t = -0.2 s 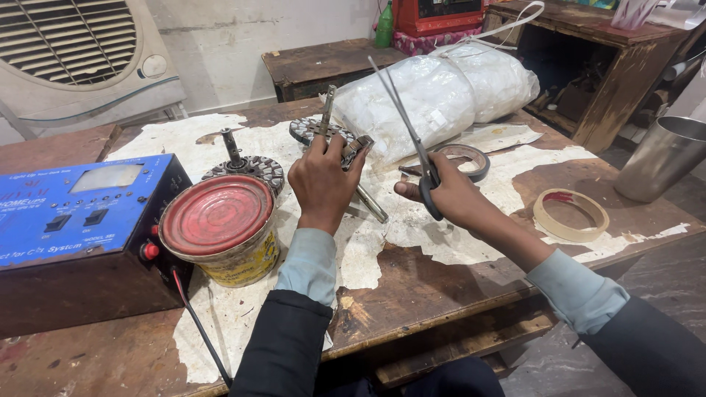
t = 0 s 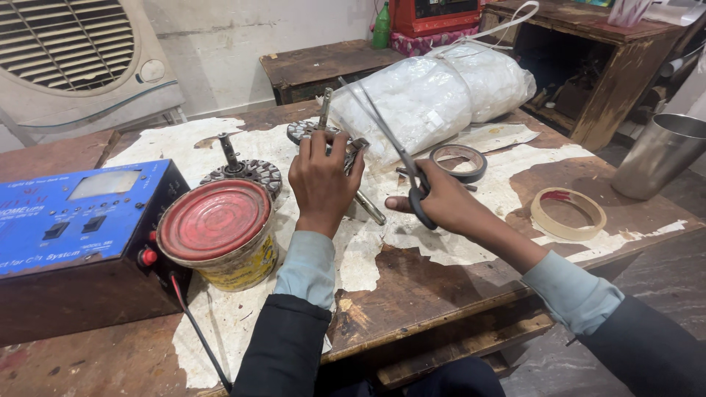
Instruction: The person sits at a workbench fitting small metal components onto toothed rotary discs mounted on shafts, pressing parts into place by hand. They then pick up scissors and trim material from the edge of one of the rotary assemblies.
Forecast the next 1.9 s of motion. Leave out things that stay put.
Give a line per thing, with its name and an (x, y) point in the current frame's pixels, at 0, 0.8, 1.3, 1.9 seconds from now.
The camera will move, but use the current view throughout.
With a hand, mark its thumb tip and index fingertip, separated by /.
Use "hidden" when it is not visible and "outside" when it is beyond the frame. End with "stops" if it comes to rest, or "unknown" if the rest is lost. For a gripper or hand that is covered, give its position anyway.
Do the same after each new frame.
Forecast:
black-handled scissors: (405, 158) (389, 175) stops
left hand: (361, 155)/(343, 139) (356, 156)/(336, 154) (352, 158)/(338, 154) (337, 144)/(326, 134)
right hand: (387, 205)/(414, 175) (370, 235)/(412, 176) (365, 233)/(411, 178) (367, 218)/(414, 182)

